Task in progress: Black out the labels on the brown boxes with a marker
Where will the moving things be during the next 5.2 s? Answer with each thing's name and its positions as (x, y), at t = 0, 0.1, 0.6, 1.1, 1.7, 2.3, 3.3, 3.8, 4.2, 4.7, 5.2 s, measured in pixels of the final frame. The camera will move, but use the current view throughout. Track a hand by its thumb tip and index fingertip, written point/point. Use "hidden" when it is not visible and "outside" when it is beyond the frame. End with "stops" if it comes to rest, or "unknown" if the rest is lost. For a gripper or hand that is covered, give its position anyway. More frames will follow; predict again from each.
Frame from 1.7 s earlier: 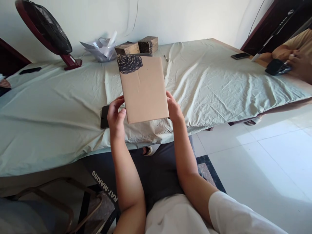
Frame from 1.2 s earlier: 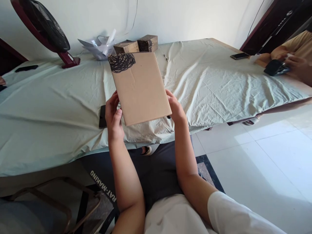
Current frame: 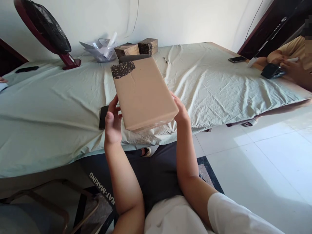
brown cardboard box with a blacked-out corner: (144, 95) (147, 98) (148, 98) (139, 93) (146, 93) (157, 101) (155, 97) (153, 94) (149, 96) stops

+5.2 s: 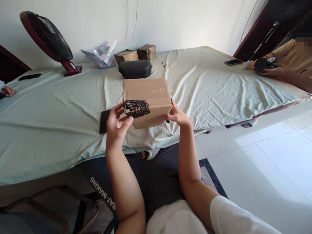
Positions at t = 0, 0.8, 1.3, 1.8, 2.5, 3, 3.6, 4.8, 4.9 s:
brown cardboard box with a blacked-out corner: (147, 102) (155, 109) (161, 98) (155, 114) (144, 116) (142, 104) (141, 106) (125, 107) (126, 106)
black marker pen: (168, 122) (168, 122) (168, 122) (168, 122) (168, 122) (168, 122) (168, 122) (163, 110) (163, 108)
left hand: (132, 117)/(124, 104) (135, 113)/(133, 98) (130, 109)/(133, 104) (131, 110)/(135, 106) (125, 113)/(134, 112) (138, 116)/(128, 104) (125, 116)/(120, 109) (125, 124)/(109, 108) (127, 124)/(110, 108)
right hand: (162, 116)/(159, 90) (172, 96)/(158, 99) unknown

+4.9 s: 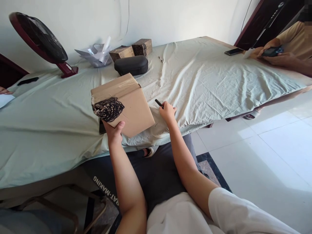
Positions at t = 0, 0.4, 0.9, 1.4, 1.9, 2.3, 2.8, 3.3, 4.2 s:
brown cardboard box with a blacked-out corner: (123, 105) (122, 105) (123, 105) (129, 104) (135, 105) (130, 99) (134, 104) (144, 105) (145, 103)
black marker pen: (160, 105) (162, 106) (164, 106) (175, 97) (173, 101) (174, 114) (182, 107) (177, 105) (175, 108)
left hand: (125, 123)/(108, 107) (124, 122)/(109, 109) (125, 123)/(108, 108) (134, 123)/(111, 104) (140, 118)/(112, 99) (140, 114)/(105, 97) (144, 117)/(109, 98) (154, 114)/(122, 98) (156, 115)/(125, 97)
right hand: (162, 108)/(161, 107) (162, 106)/(162, 111) (166, 110)/(163, 111) (170, 94)/(166, 89) (163, 93)/(156, 92) (149, 108)/(150, 108) (157, 99)/(158, 99) (157, 95)/(160, 96) (158, 99)/(159, 100)

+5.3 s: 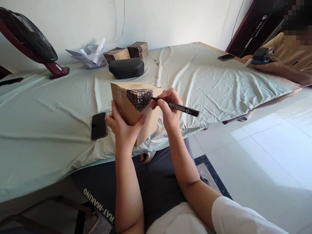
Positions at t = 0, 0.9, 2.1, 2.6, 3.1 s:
brown cardboard box with a blacked-out corner: (137, 110) (131, 112) hidden (116, 112) (104, 111)
black marker pen: (175, 106) (164, 104) (155, 109) (170, 100) (160, 107)
left hand: (143, 119)/(111, 102) (135, 120)/(106, 103) unknown
right hand: (155, 96)/(159, 101) (150, 95)/(150, 93) (141, 104)/(134, 102) (169, 94)/(156, 89) (160, 111)/(157, 107)

